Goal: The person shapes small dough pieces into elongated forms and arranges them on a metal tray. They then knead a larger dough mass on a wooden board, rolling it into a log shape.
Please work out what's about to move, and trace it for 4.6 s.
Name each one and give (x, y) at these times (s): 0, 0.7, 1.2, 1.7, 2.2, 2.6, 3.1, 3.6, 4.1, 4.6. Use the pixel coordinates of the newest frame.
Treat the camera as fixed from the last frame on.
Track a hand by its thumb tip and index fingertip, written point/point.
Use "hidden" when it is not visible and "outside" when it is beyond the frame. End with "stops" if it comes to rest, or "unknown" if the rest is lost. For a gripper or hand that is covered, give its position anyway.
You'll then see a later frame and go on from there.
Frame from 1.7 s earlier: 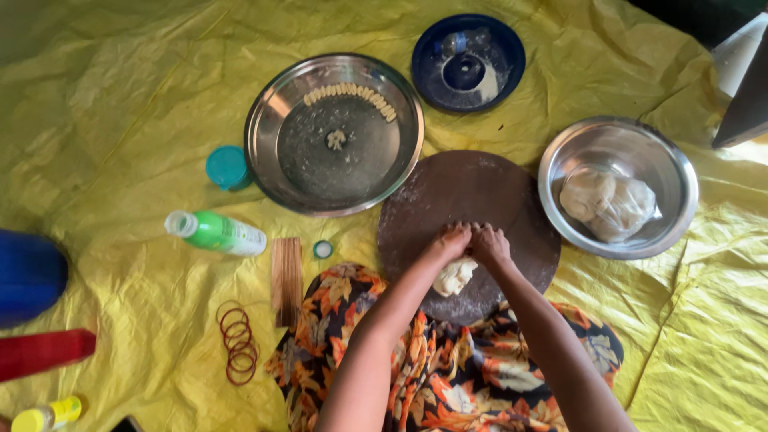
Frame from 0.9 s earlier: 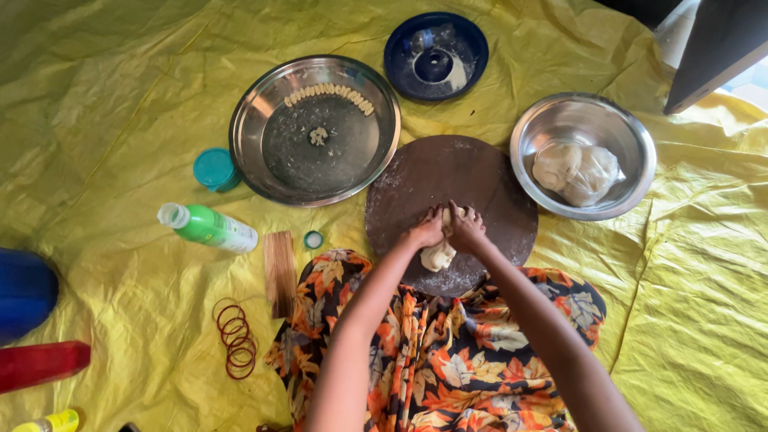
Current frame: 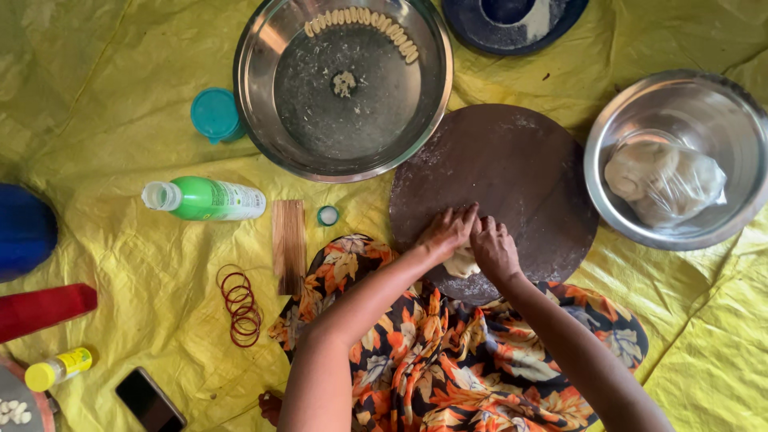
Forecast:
lump of pale dough: (463, 257) (466, 245) (461, 247) (471, 228) (468, 249) (466, 254) (514, 152) (461, 188) (491, 266) (486, 234)
left hand: (454, 236)/(477, 204) (465, 248)/(470, 198) (454, 234)/(463, 210) (454, 214)/(456, 200) (448, 253)/(462, 236) (415, 207)/(406, 197) (407, 204)/(406, 200) (400, 194)/(403, 197) (416, 208)/(410, 206) (426, 234)/(422, 221)
right hand: (482, 237)/(480, 209) (471, 243)/(482, 199) (471, 246)/(473, 218) (484, 225)/(484, 208) (463, 269)/(477, 240) (453, 269)/(449, 228) (513, 138)/(530, 97) (445, 194)/(445, 163) (500, 275)/(469, 250) (473, 269)/(482, 227)

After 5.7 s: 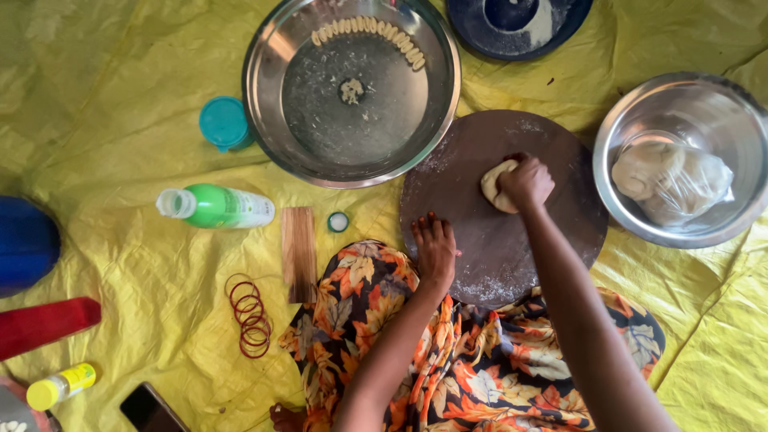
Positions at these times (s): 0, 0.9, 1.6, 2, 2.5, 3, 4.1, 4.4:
lump of pale dough: (504, 186) (524, 243) (497, 219) (498, 231) (513, 250) (515, 258) (505, 264) (571, 252)
left hand: (459, 251)/(441, 220) (444, 214)/(440, 180) (452, 217)/(446, 194) (451, 209)/(447, 185) (455, 211)/(449, 186) (454, 215)/(448, 191) (451, 209)/(446, 173) (465, 247)/(464, 210)
right hand: (510, 171)/(514, 157) (510, 236)/(543, 231) (477, 181)/(489, 183) (489, 198)/(499, 201) (520, 270)/(526, 248) (491, 267)/(489, 250) (513, 284)/(507, 263) (583, 258)/(609, 248)

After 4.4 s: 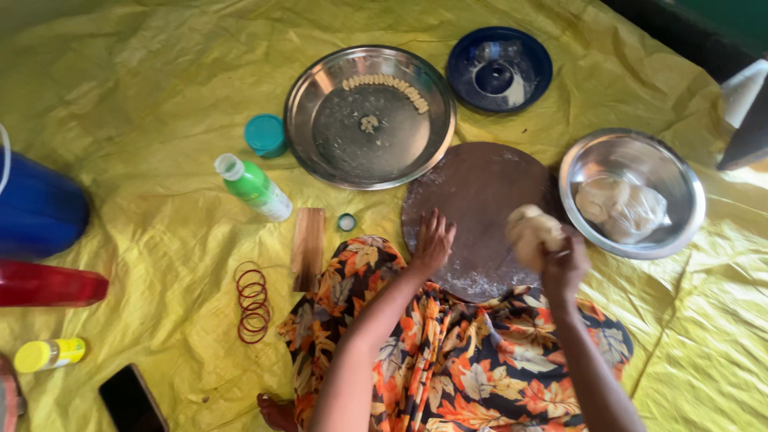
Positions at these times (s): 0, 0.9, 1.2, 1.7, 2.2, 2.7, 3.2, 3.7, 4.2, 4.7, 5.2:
lump of pale dough: (534, 236) (500, 220) (500, 220) (500, 220) (492, 215) (504, 218) (514, 210) (502, 251) (490, 260) (493, 254) (491, 267)
left hand: (451, 254)/(451, 221) (438, 250)/(438, 246) (439, 252)/(437, 247) (440, 251)/(439, 246) (441, 251)/(439, 245) (442, 251)/(441, 246) (443, 246)/(441, 240) (463, 260)/(459, 241) (495, 274)/(495, 244) (492, 226)/(493, 225) (487, 258)/(493, 244)
right hand: (544, 241)/(560, 228) (515, 295)/(520, 295) (516, 298)/(519, 295) (502, 298)/(519, 300) (471, 242)/(489, 192) (470, 217)/(476, 200) (528, 195)/(536, 176) (517, 258)/(513, 232) (495, 272)/(505, 239) (505, 229)/(505, 223) (495, 261)/(503, 243)

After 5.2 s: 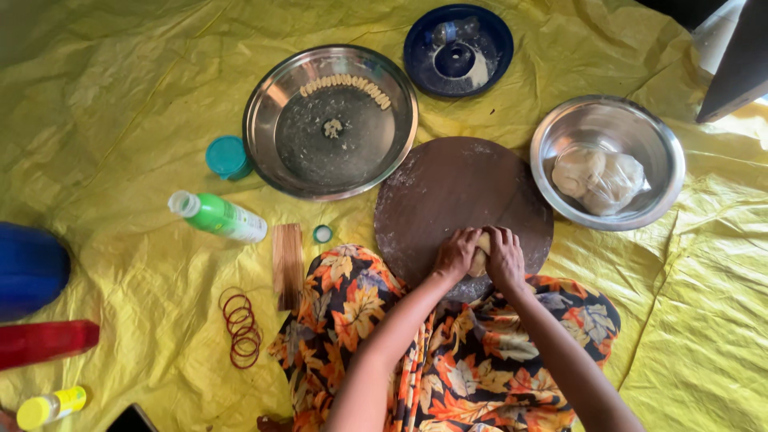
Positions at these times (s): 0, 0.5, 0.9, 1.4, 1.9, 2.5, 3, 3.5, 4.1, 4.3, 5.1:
lump of pale dough: (479, 254) (469, 260) (461, 270) (468, 266) (469, 267) (465, 260) (469, 251) (466, 254) (465, 254) (464, 250) (460, 256)
left hand: (475, 246)/(478, 230) (472, 265)/(462, 230) (468, 267)/(463, 246) (465, 247)/(465, 233) (463, 251)/(462, 241) (453, 248)/(461, 229) (461, 268)/(448, 252) (446, 261)/(440, 255) (441, 263)/(439, 241) (451, 263)/(442, 222) (461, 236)/(458, 223)
right hand: (482, 248)/(488, 228) (480, 267)/(477, 229) (468, 257)/(466, 235) (474, 254)/(471, 230) (472, 258)/(470, 235) (465, 244)/(471, 229) (463, 263)/(478, 240) (474, 263)/(468, 236) (472, 284)/(477, 220) (466, 277)/(476, 226) (464, 238)/(466, 220)

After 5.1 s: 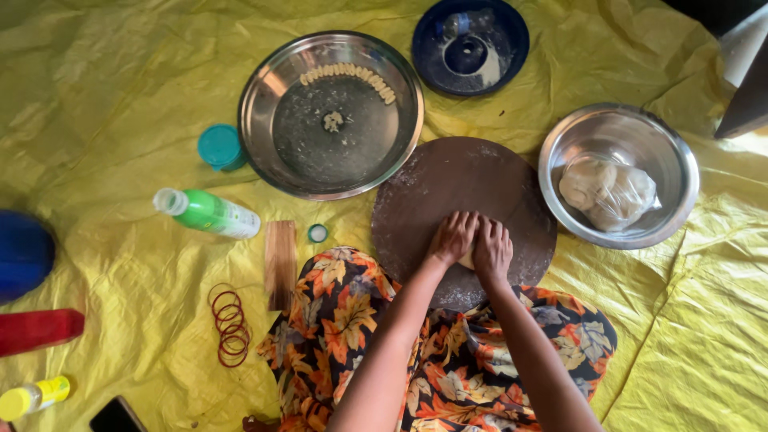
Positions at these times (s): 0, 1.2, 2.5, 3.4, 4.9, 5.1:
lump of pale dough: (472, 248) (462, 136) (461, 209) (457, 212) (455, 234) (457, 230)
left hand: (474, 227)/(473, 213) (457, 148)/(455, 129) (441, 239)/(447, 242) (449, 199)/(447, 186) (447, 224)/(445, 215) (445, 217)/(446, 206)
right hand: (478, 231)/(482, 213) (467, 143)/(461, 120) (469, 256)/(466, 244) (459, 197)/(459, 186) (462, 230)/(461, 215) (462, 217)/(460, 207)

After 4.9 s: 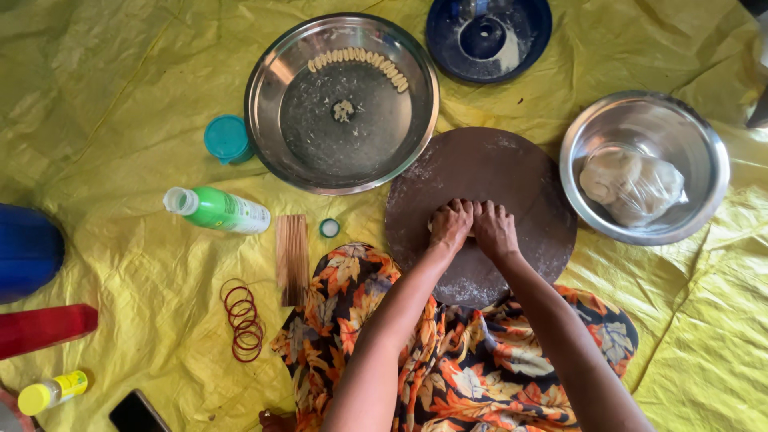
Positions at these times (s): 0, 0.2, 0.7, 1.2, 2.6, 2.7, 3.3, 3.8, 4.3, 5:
lump of pale dough: (470, 226) (473, 222) (472, 236) (475, 255) (504, 221) (502, 221) (511, 222) (511, 222) (511, 222) (502, 242)
left hand: (461, 216)/(460, 207) (460, 209)/(460, 198) (461, 240)/(465, 216) (444, 253)/(461, 224) (488, 319)/(486, 286) (470, 323)/(467, 289) (353, 278)/(333, 264) (317, 367)/(304, 371) (301, 350)/(294, 357) (483, 227)/(487, 203)
right hand: (478, 221)/(477, 206) (479, 208)/(476, 198) (481, 244)/(480, 222) (479, 274)/(493, 236) (494, 251)/(501, 205) (493, 247)/(500, 206) (480, 261)/(485, 215) (519, 262)/(513, 207) (515, 257)/(518, 199) (468, 264)/(475, 245)

